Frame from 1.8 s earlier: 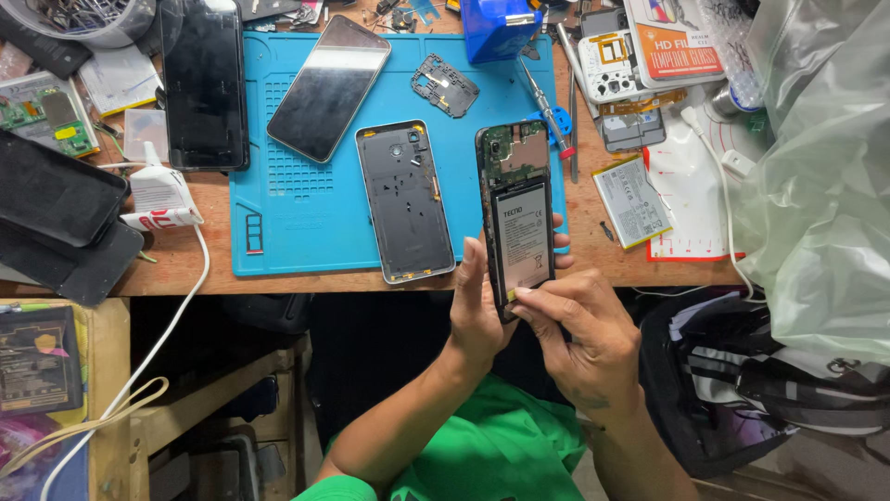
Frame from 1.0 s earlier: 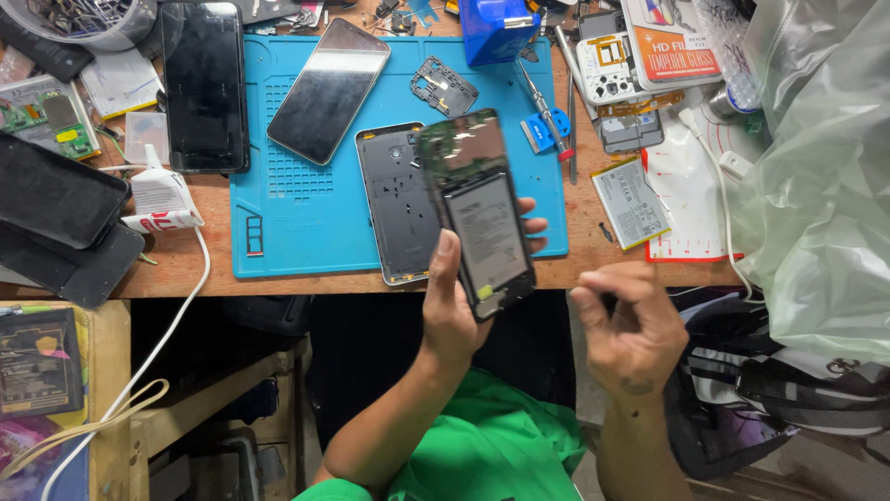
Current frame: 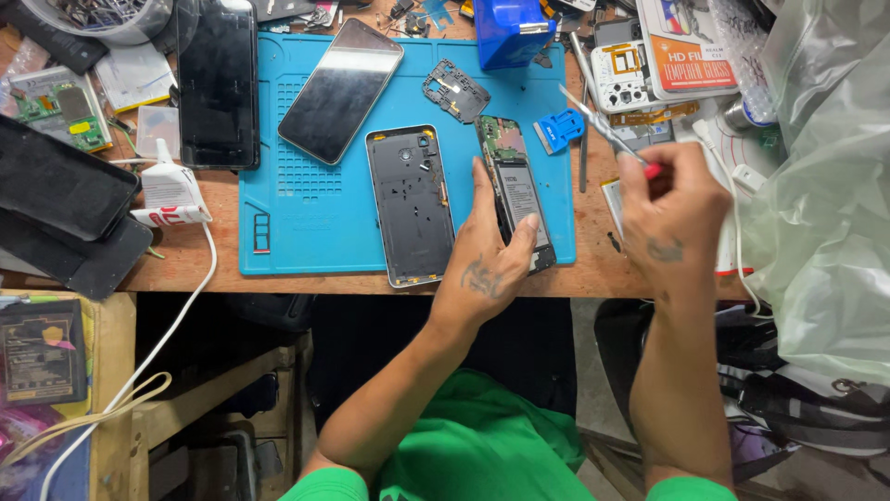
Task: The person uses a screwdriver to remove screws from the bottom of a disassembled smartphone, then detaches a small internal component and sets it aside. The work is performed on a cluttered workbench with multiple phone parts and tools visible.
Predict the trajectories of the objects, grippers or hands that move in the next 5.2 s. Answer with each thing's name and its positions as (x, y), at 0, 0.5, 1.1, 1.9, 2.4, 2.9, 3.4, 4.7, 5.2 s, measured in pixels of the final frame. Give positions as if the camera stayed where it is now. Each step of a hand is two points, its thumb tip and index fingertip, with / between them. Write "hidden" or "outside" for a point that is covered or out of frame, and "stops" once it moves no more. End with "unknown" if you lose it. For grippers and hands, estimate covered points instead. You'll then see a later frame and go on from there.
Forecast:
opened Tecno phone with exposed battery: (516, 195) (507, 201) (502, 194) (493, 196) (493, 196) (493, 196) (499, 193) (501, 195) (507, 197)
red-capped precision screwdriver: (615, 136) (638, 247) (610, 239) (493, 263) (482, 256) (611, 242) (559, 253) (564, 264) (571, 261)
left hand: (533, 217)/(471, 155) (526, 278)/(499, 200) (501, 280)/(499, 214) (495, 333)/(491, 286) (496, 336)/(493, 292) (507, 324)/(505, 290) (517, 287)/(525, 266) (511, 286)/(525, 274) (516, 284)/(526, 279)
right hand: (628, 158)/(644, 164) (648, 253)/(672, 249) (601, 232)/(650, 206) (505, 269)/(540, 228) (501, 266)/(536, 220) (615, 250)/(683, 198) (554, 257)/(555, 239) (558, 255)/(552, 243) (555, 259)/(560, 234)

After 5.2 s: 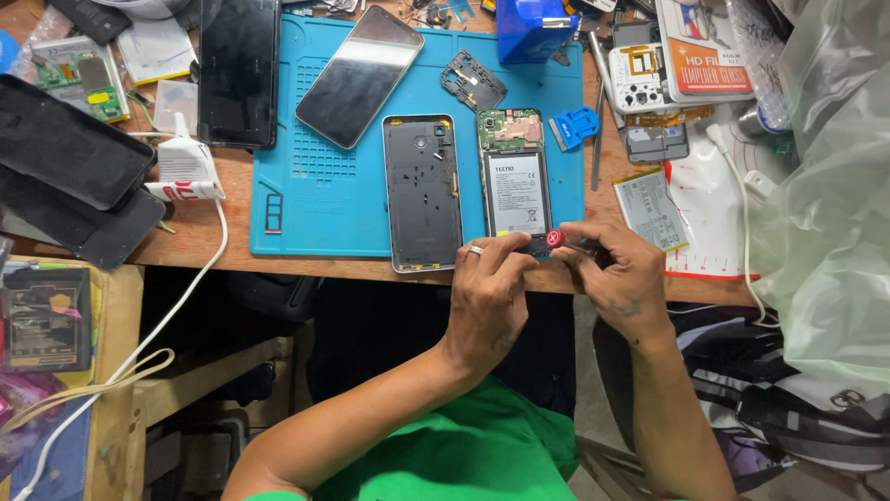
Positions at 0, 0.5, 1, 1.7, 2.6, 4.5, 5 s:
red-capped precision screwdriver: (574, 246) (567, 244) (556, 237) (564, 241) (562, 242) (566, 244) (594, 231)
right hand: (559, 250)/(565, 226) (557, 242)/(561, 230) (555, 242)/(567, 238) (547, 238)/(559, 234) (555, 244)/(569, 244) (549, 240)/(564, 247) (578, 235)/(579, 239)

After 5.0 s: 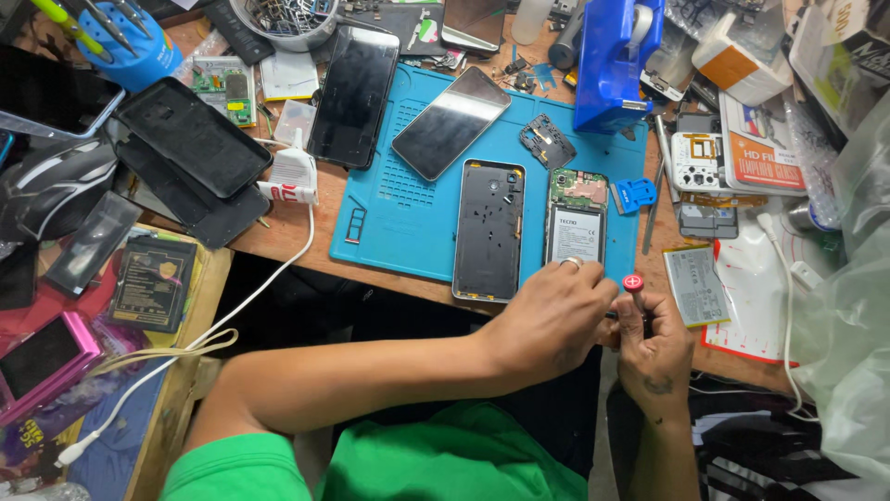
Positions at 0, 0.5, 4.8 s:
red-capped precision screwdriver: (638, 301) (633, 297) (619, 298)
left hand: (602, 325)/(599, 299) (578, 333)/(594, 317) unknown
right hand: (623, 301)/(623, 305) (616, 305)/(624, 297) (606, 292)/(618, 292)

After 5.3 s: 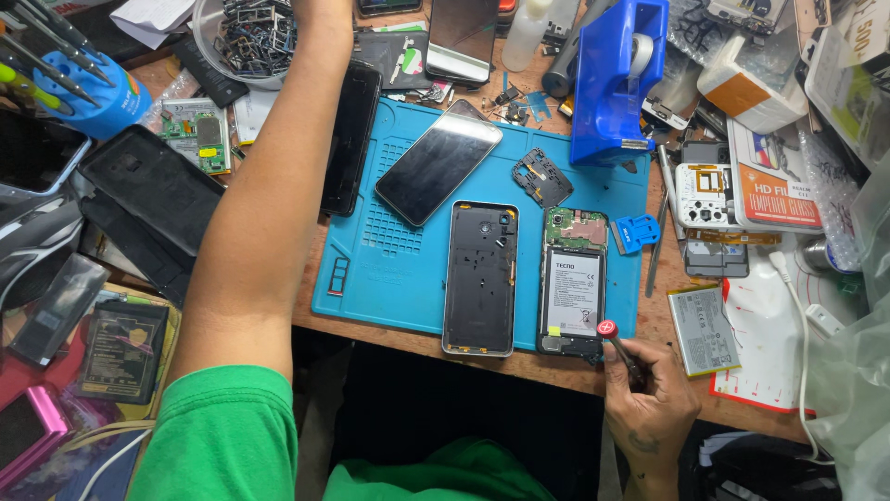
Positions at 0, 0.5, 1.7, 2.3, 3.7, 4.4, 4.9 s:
red-capped precision screwdriver: (622, 351) (623, 353) (681, 361) (662, 353) (633, 338) stops
right hand: (607, 346)/(622, 343) (608, 347)/(621, 346) (658, 363)/(663, 360) (648, 358)/(652, 350) (607, 342)/(626, 335) (606, 341)/(627, 337) (621, 337)/(632, 336)

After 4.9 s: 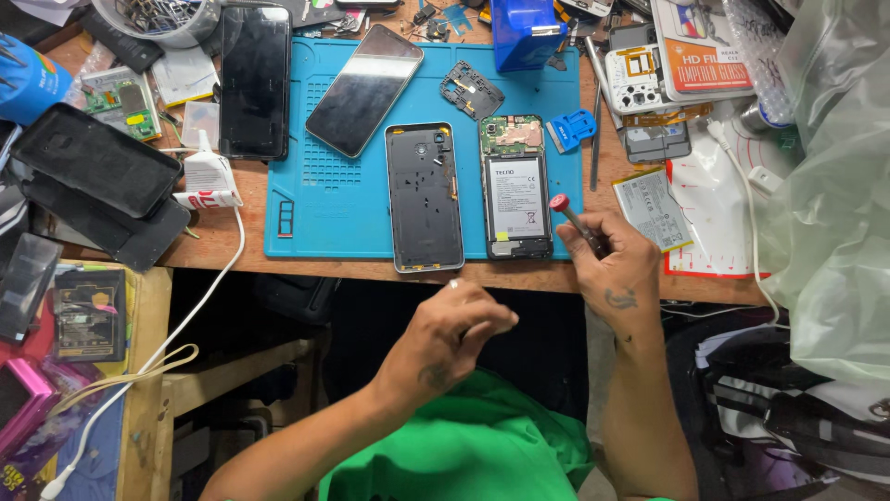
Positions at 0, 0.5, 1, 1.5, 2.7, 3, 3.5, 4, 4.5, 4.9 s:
red-capped precision screwdriver: (577, 224) (647, 247) (597, 239) (579, 237) (574, 238) (575, 239) (581, 229) (576, 241) (581, 237) (603, 244)
left hand: (505, 325)/(510, 315) (484, 341)/(489, 336) (509, 354)/(506, 344) (522, 295)/(536, 279) (514, 275)/(535, 263) (513, 273)/(533, 262) (519, 269)/(530, 259) (519, 269)/(530, 259) (516, 266)/(527, 243) (542, 262)/(540, 242)
right hand: (563, 228)/(576, 228) (613, 246)/(645, 229) (569, 243)/(619, 202) (555, 238)/(597, 203) (580, 244)/(607, 214) (573, 240)/(601, 213) (571, 241)/(606, 202) (565, 244)/(587, 215) (582, 240)/(611, 207) (600, 249)/(643, 218)

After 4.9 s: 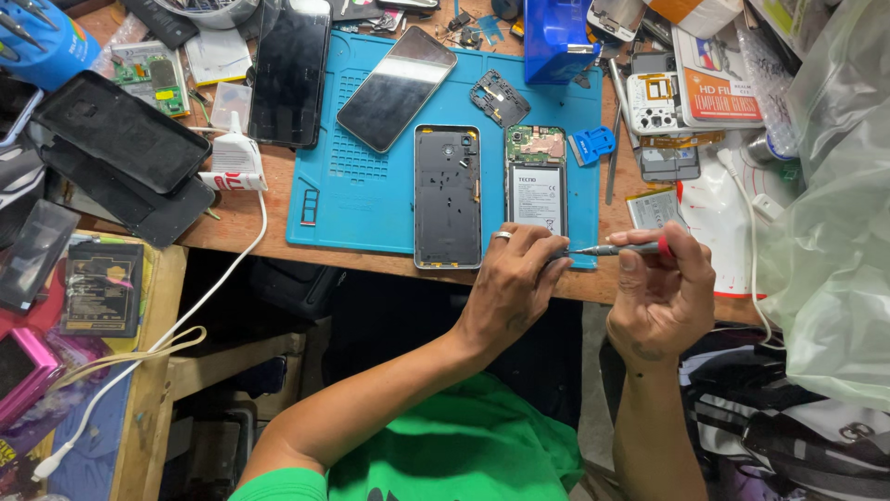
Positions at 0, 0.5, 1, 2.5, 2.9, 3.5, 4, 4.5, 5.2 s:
red-capped precision screwdriver: (627, 249) (619, 253) (618, 256) (602, 257) (606, 264) (605, 252) (603, 256) (605, 266) (611, 257)
left hand: (563, 264)/(564, 245) (456, 236)/(462, 224) (541, 277)/(540, 257) (543, 270)/(550, 233) (543, 269)/(549, 235) (544, 270)/(550, 237) stops
right hand: (622, 254)/(669, 226) (614, 257)/(652, 230) (615, 259)/(650, 233) (592, 255)/(618, 234) (598, 258)/(623, 240) (596, 262)/(628, 231) (592, 266)/(621, 242) (586, 267)/(620, 248) (601, 265)/(633, 239)

